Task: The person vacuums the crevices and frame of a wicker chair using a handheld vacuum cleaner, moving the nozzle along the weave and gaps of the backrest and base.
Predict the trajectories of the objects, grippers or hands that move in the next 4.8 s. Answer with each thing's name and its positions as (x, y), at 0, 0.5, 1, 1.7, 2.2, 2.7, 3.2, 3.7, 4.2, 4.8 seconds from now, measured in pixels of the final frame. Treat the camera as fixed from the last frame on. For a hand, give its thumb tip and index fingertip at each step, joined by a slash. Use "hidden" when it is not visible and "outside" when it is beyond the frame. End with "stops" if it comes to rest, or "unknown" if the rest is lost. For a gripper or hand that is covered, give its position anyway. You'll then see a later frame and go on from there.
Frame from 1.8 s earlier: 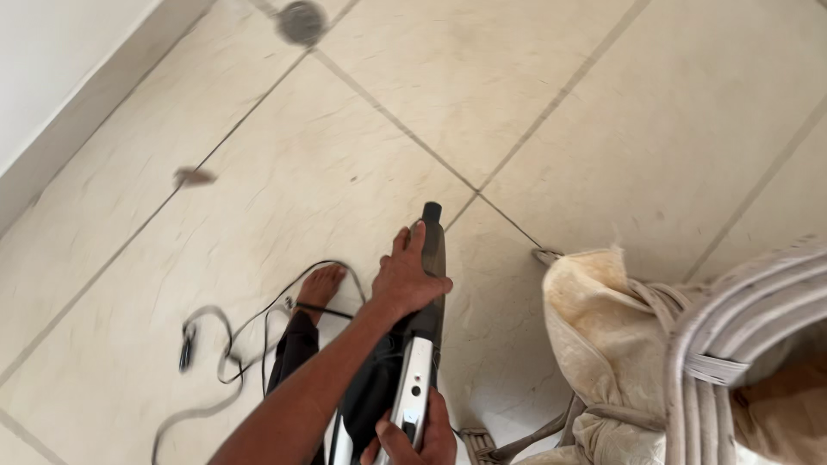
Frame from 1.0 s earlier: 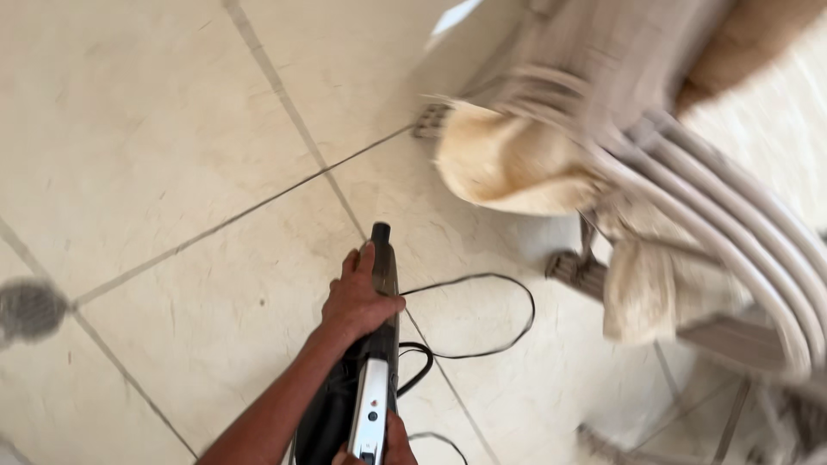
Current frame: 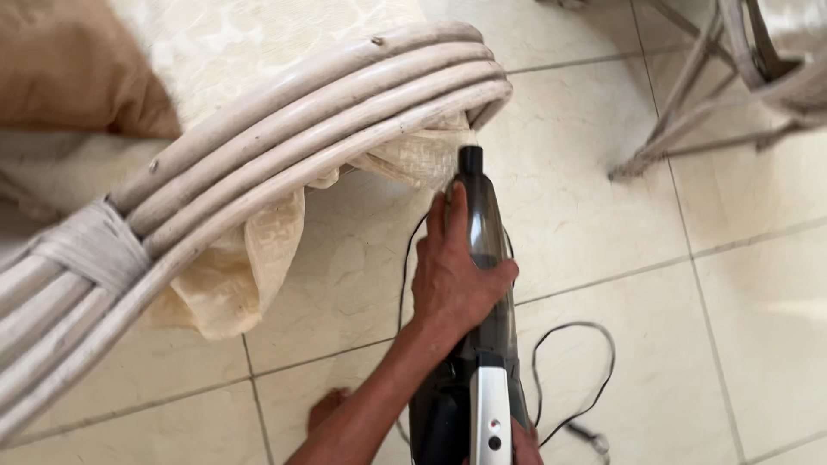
black and silver handheld vacuum cleaner: (476, 349) (421, 311) (412, 296) (417, 293) (411, 283) (410, 266) (407, 254) stops
left hand: (510, 264)/(452, 176) (477, 240)/(436, 137) (458, 220)/(437, 121) (449, 231)/(424, 149) (442, 235)/(421, 164) (437, 223)/(419, 165) (429, 219)/(413, 168) (427, 225)/(410, 175) stops
right hand: (462, 435)/(494, 376) (366, 442)/(416, 375) (344, 413)/(389, 343) (364, 390)/(394, 336) (366, 359)/(392, 320) (372, 327)/(394, 301) (375, 304)/(392, 286) (379, 298)/(396, 285) (386, 292)/(403, 277) (389, 298)/(403, 282)

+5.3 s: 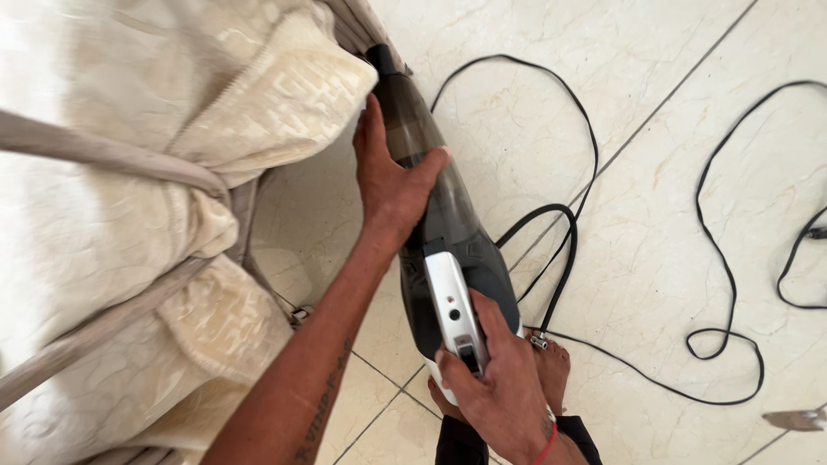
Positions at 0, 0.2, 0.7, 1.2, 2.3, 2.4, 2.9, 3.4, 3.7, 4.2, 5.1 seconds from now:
black and silver handheld vacuum cleaner: (448, 243) (461, 258) (501, 299) (578, 281) (606, 263) (616, 254) (637, 249) (642, 219) (592, 274) (513, 346) (404, 363)
left hand: (446, 154)/(364, 95) (457, 155)/(364, 88) (477, 166)/(334, 98) (523, 120)/(303, 51) (534, 75)/(225, 78) (536, 73)/(232, 96) (498, 84)/(155, 221) (438, 114)/(93, 369) (374, 212)/outside (311, 331)/outside (288, 373)/(232, 460)
right hand: (446, 358)/(461, 290) (466, 383)/(476, 306) (532, 459)/(533, 349) (643, 464)/(620, 335) (724, 422)/(690, 297) (722, 400)/(687, 287) (807, 364)/(715, 247) outside/(739, 192) outside/(701, 228) (774, 355)/(634, 284) (552, 399)/(463, 348)

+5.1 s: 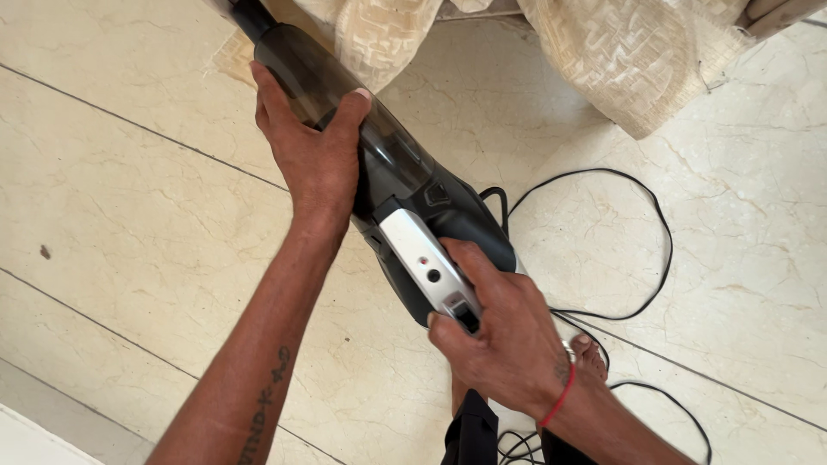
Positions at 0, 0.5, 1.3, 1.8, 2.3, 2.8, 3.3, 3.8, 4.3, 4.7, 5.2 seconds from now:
black and silver handheld vacuum cleaner: (408, 204) (439, 201) (449, 205) (439, 189) (459, 211) (515, 255) (550, 298) (549, 314) (586, 344) (546, 351) (544, 353)
left hand: (362, 104)/(254, 74) (406, 115)/(315, 87) (423, 142)/(356, 126) (421, 134)/(363, 121) (440, 140)/(371, 108) (527, 156)/(444, 80) (597, 186)/(521, 78) (621, 222)/(555, 109) (680, 233)/(603, 128) (609, 240)/(544, 138) (646, 229)/(568, 91)
right hand: (440, 322)/(437, 247) (461, 303)/(466, 245) (470, 279)/(474, 235) (452, 254)/(455, 217) (469, 294)/(477, 247) (502, 371)/(532, 309) (521, 425)/(554, 364) (508, 434)/(549, 383) (538, 447)/(588, 399) (498, 457)/(546, 411) outside/(541, 417)

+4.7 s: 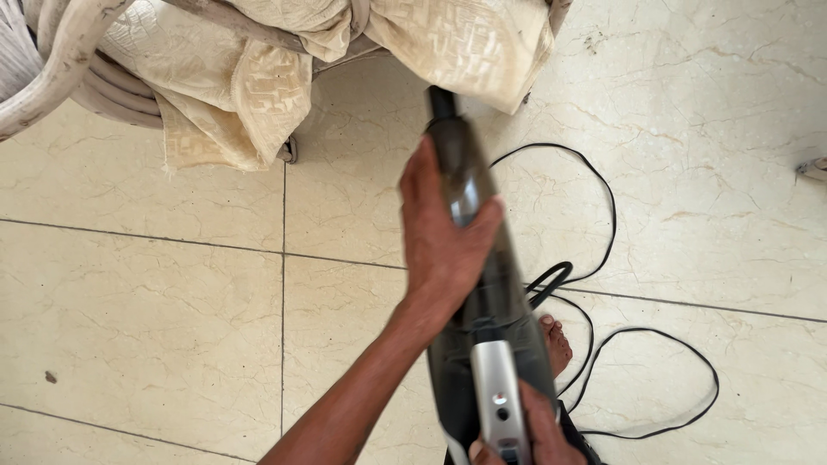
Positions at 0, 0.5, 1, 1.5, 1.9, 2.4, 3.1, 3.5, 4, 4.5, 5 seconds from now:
black and silver handheld vacuum cleaner: (487, 320) (474, 322) (421, 295) (444, 310) (384, 294) (315, 314) (334, 282) (238, 292) (214, 300) (189, 317) (141, 348)
left hand: (499, 208)/(419, 139) (499, 192)/(400, 100) (427, 141)/(308, 48) (420, 149)/(275, 25) (371, 158)/(268, 81) (267, 159)/(134, 99) (288, 152)/(193, 117) (191, 171)/(112, 150) (197, 193)/(146, 161) (189, 221)/(157, 185) (175, 259)/(151, 206)
right hand: (483, 431)/(516, 375) (479, 441)/(510, 382) (442, 428)/(485, 365) (485, 427)/(500, 375) (412, 428)/(459, 359) (363, 439)/(402, 356) (376, 435)/(405, 342) (264, 433)/(276, 338) (198, 411)/(245, 340) (149, 417)/(205, 352) (51, 446)/(109, 386)

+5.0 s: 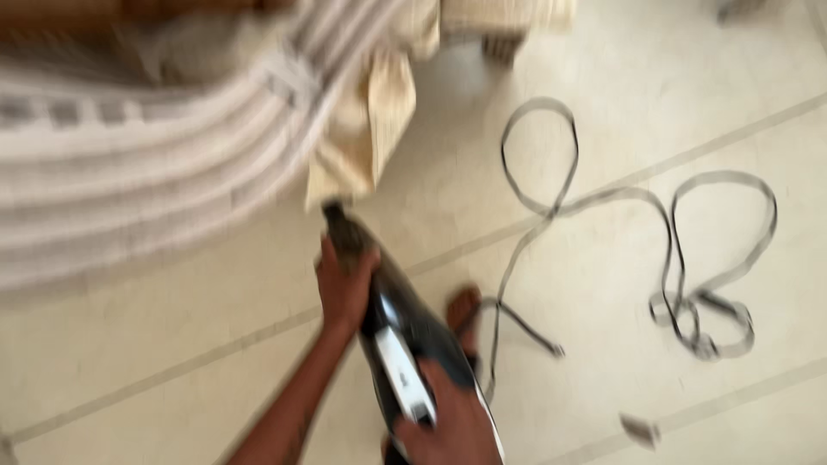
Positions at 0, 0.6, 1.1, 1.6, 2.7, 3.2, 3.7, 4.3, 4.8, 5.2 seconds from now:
black and silver handheld vacuum cleaner: (401, 329) (272, 343) (183, 320) (216, 285) (188, 309) (165, 296) (151, 291) (107, 310) (40, 368) (37, 335)
left hand: (377, 256)/(320, 238) (300, 275)/(256, 211) (226, 274)/(228, 200) (256, 261)/(255, 187) (233, 276)/(245, 205) (212, 270)/(218, 197) (197, 271)/(210, 196) (161, 256)/(178, 175) (62, 310)/(95, 198) (87, 305)/(100, 200)
right hand: (405, 417)/(409, 357) (221, 427)/(265, 385) (141, 372)/(177, 347) (167, 333)/(204, 309) (130, 366)/(172, 346) (115, 343)/(157, 332) (95, 335)/(147, 319) (25, 374)/(83, 344) outside/(38, 411) outside/(31, 363)

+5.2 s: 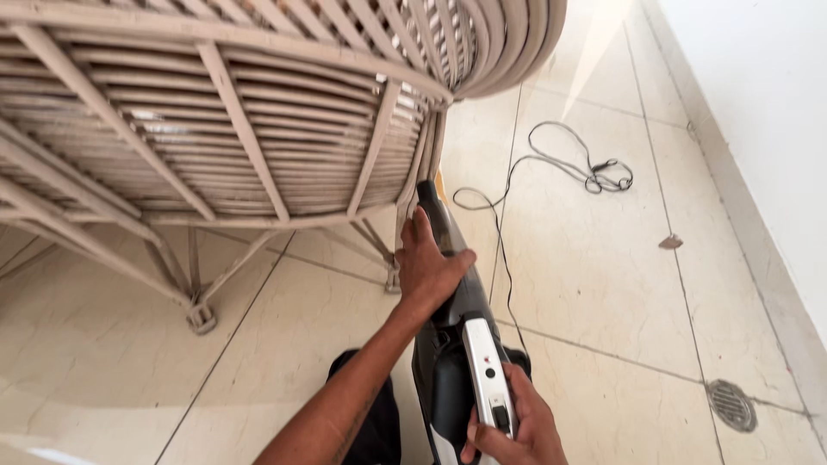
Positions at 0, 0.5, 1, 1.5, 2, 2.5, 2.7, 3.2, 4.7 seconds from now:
black and silver handheld vacuum cleaner: (461, 329) (472, 271) (471, 242) (469, 240) (466, 257) (463, 276) (459, 283) (447, 301) (432, 309)
left hand: (472, 259)/(413, 208) (491, 206)/(430, 155) (494, 181)/(434, 134) (489, 179)/(427, 133) (485, 201)/(428, 149) (481, 218)/(424, 167) (477, 225)/(422, 175) (462, 246)/(408, 198) (436, 262)/(393, 224)
right hand: (479, 426)/(477, 361) (480, 351)/(489, 304) (485, 313)/(490, 279) (490, 314)/(489, 276) (485, 335)/(495, 291) (486, 351)/(495, 307) (482, 359)/(492, 312) (468, 375)/(482, 330) (451, 362)/(463, 336)

